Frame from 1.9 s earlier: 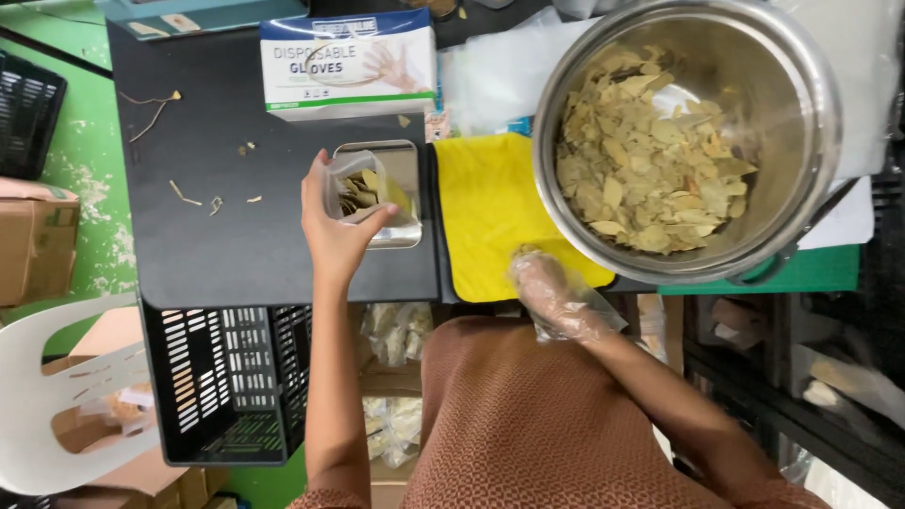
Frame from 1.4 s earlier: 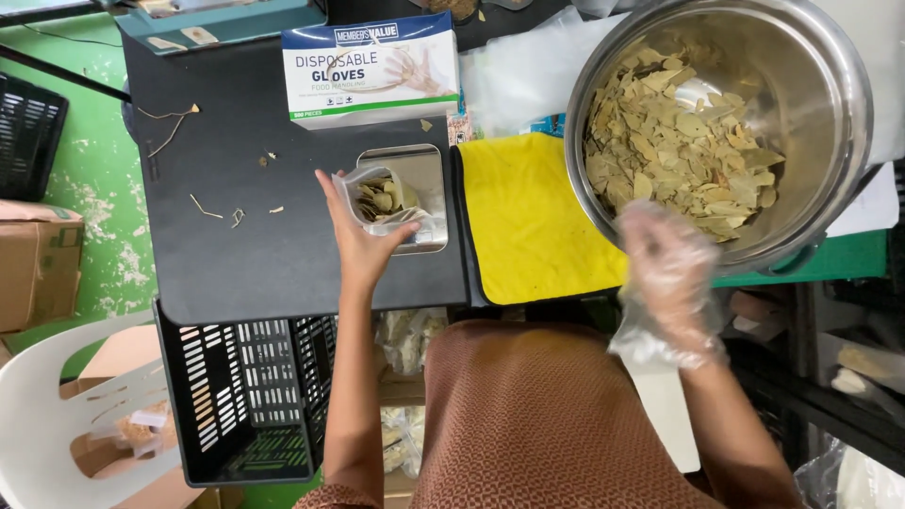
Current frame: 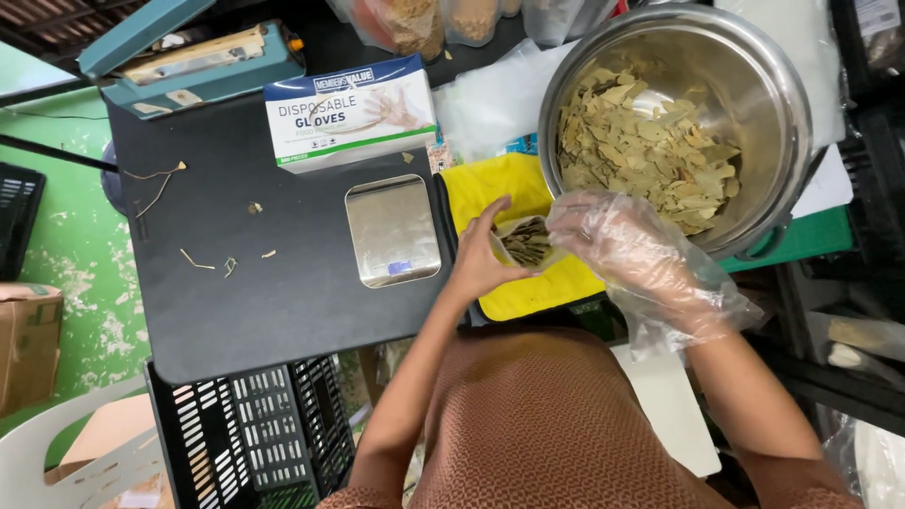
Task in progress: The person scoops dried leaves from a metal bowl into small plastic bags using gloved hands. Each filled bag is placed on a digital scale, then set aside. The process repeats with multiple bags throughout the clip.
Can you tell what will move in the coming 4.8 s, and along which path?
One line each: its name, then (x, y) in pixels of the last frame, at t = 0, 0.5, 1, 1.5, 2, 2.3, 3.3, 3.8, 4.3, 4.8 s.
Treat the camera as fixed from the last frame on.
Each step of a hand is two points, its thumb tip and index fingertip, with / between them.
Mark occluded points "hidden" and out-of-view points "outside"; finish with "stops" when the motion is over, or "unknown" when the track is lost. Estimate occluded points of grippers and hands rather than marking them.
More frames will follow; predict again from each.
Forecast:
plastic pouch filled with bay leaves: (526, 243) (544, 237) (541, 237) (576, 228) (602, 220) (536, 319) hidden hidden hidden hidden
empty frosted plastic pouch: hidden hidden hidden hidden hidden hidden (502, 30) (718, 152) (686, 145) (683, 116)
left hand: (540, 269)/(511, 199) (559, 267)/(554, 214) (577, 209)/(554, 208) (623, 189)/(592, 207) (632, 187)/(631, 184) (505, 316)/(517, 330) (495, 76)/(500, 46) (662, 158)/(661, 132) (723, 162)/(712, 170) (690, 155)/(682, 168)
right hand: (559, 220)/(552, 212) (545, 244)/(539, 233) (625, 173)/(585, 164) (649, 158)/(656, 168) (637, 180)/(646, 182) (631, 226)/(623, 232) (807, 152)/(781, 133) (740, 121)/(731, 132) (720, 186)/(708, 181) (760, 135)/(747, 153)

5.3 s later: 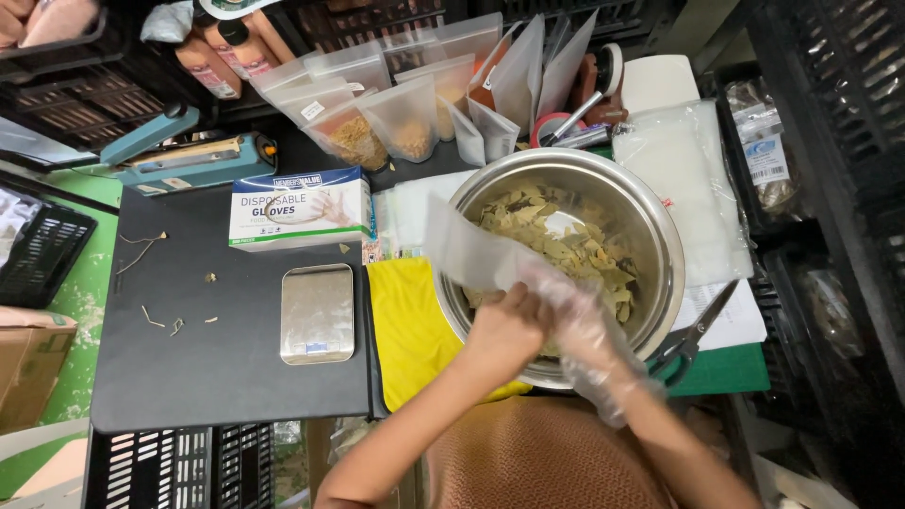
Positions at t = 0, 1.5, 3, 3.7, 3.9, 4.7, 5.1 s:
empty frosted plastic pouch: (484, 254) (531, 271) (433, 310) (416, 319) (413, 322) (420, 327) (419, 328)
left hand: (536, 313)/(533, 317) (445, 276)/(444, 262) (467, 338)/(398, 272) (455, 348)/(378, 283) (451, 350)/(373, 286) (457, 358)/(380, 291) (456, 358)/(381, 294)
right hand: (517, 295)/(517, 288) (604, 248)/(609, 237) (533, 315)/(560, 256) (517, 295)/(514, 267) (505, 277)/(498, 270) (539, 256)/(538, 240) (544, 270)/(550, 265)

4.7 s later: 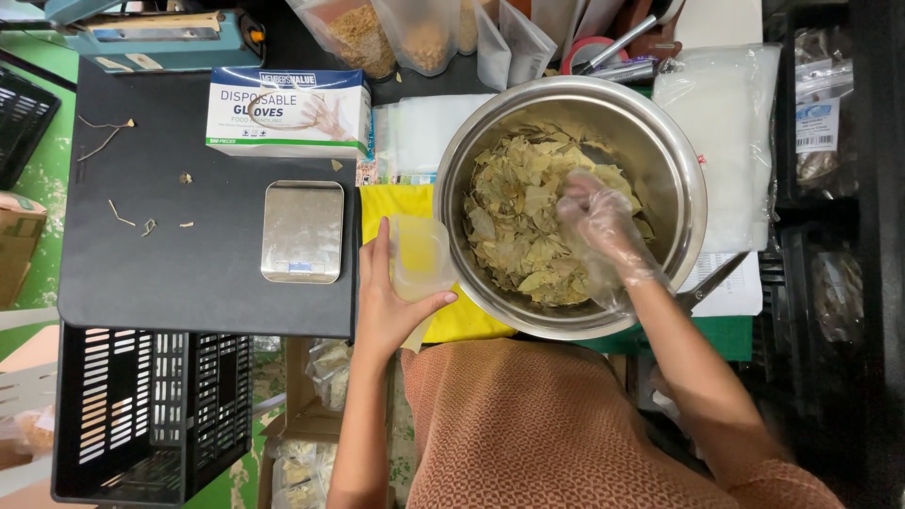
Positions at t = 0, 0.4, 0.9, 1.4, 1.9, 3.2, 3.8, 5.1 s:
empty frosted plastic pouch: (420, 263) (418, 264) (419, 267) (417, 269) (424, 267) (438, 280) (429, 279) (422, 282)
left hand: (456, 301)/(379, 218) (456, 301)/(379, 222) (456, 303)/(380, 225) (454, 304)/(379, 228) (459, 301)/(389, 225) (473, 315)/(406, 234) (466, 310)/(396, 235) (459, 309)/(387, 238)
right hand: (557, 201)/(558, 184) (558, 217)/(564, 213) (553, 238)/(566, 239) (580, 220)/(572, 229) (587, 214)/(575, 208) (559, 242)/(545, 251) (532, 242)/(530, 229) (545, 214)/(539, 202)

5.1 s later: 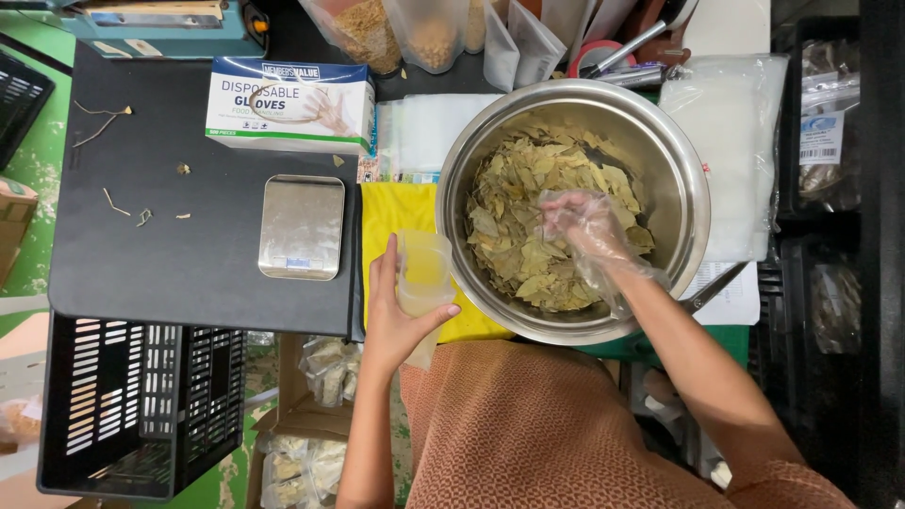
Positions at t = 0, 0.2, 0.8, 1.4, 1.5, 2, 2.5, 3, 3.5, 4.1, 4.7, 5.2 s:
empty frosted plastic pouch: (424, 281) (422, 283) (401, 296) (336, 317) (322, 304) (177, 256) (77, 145) (289, 143) (580, 228) (515, 173) (545, 205) (592, 169)
forked twig with leaf scrap: hidden hidden hidden (414, 212) (402, 218) (284, 214) (148, 210) stops
long thin twig: (100, 123) (100, 123) (100, 123) (100, 123) (100, 123) (100, 123) (100, 123) (100, 123) (80, 121) (120, 145) (119, 158) (119, 158)
left hand: (461, 310)/(390, 235) (460, 311)/(391, 236) (441, 321)/(362, 250) (357, 366)/(336, 260) (347, 356)/(326, 248) (177, 223)/(176, 231) (82, 97)/(70, 116) (340, 194)/(321, 101) (138, 116)/(115, 98) (195, 168)/(174, 156) (168, 188)/(161, 183) (157, 197)/(174, 217)
right hand: (549, 216)/(544, 204) (555, 212)/(560, 177) (563, 213)/(562, 204) (392, 215)/(395, 205) (368, 231)/(369, 215) (341, 236)/(346, 222) (560, 335)/(536, 298) (351, 229)/(362, 183) (596, 297)/(589, 311) (534, 237)/(525, 240) (572, 272)/(572, 273) (647, 229)/(651, 229)

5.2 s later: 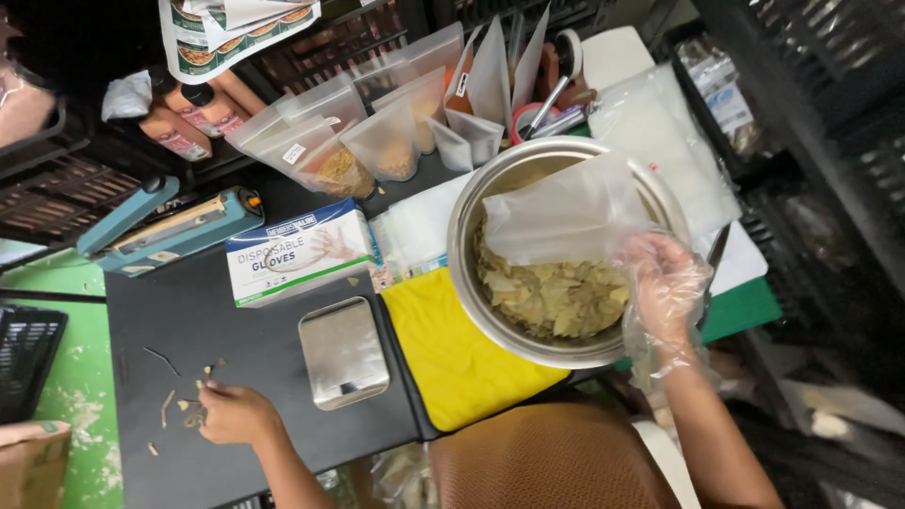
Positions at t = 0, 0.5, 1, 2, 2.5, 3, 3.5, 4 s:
empty frosted plastic pouch: (566, 215) (561, 240) (587, 252) (540, 271) (530, 282) (543, 281) (530, 258) (475, 312)
left hand: (211, 382)/(229, 393) (558, 289)/(492, 230) (587, 259)/(561, 216) (548, 289)/(540, 238) (582, 306)/(566, 253) (447, 297)/(455, 297) (440, 281)/(433, 274) (522, 329)/(474, 266)
right hand: (631, 243)/(634, 242) (617, 260)/(615, 246) (669, 248)/(648, 241) (634, 250)/(626, 234) (589, 289)/(576, 283) (609, 296)/(595, 279) (588, 277)/(574, 249) (584, 309)/(551, 286)

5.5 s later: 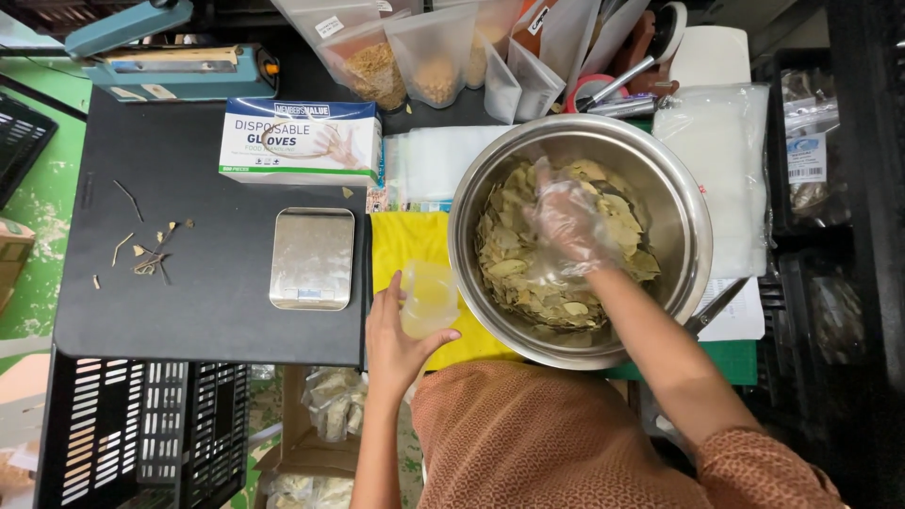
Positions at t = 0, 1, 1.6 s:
empty frosted plastic pouch: (427, 300) (442, 299) (438, 257)
left hand: (461, 340)/(397, 275) (473, 336)/(413, 267) (480, 285)/(456, 213)
right hand: (519, 222)/(541, 167) (589, 234)/(590, 208) (612, 225)/(621, 227)

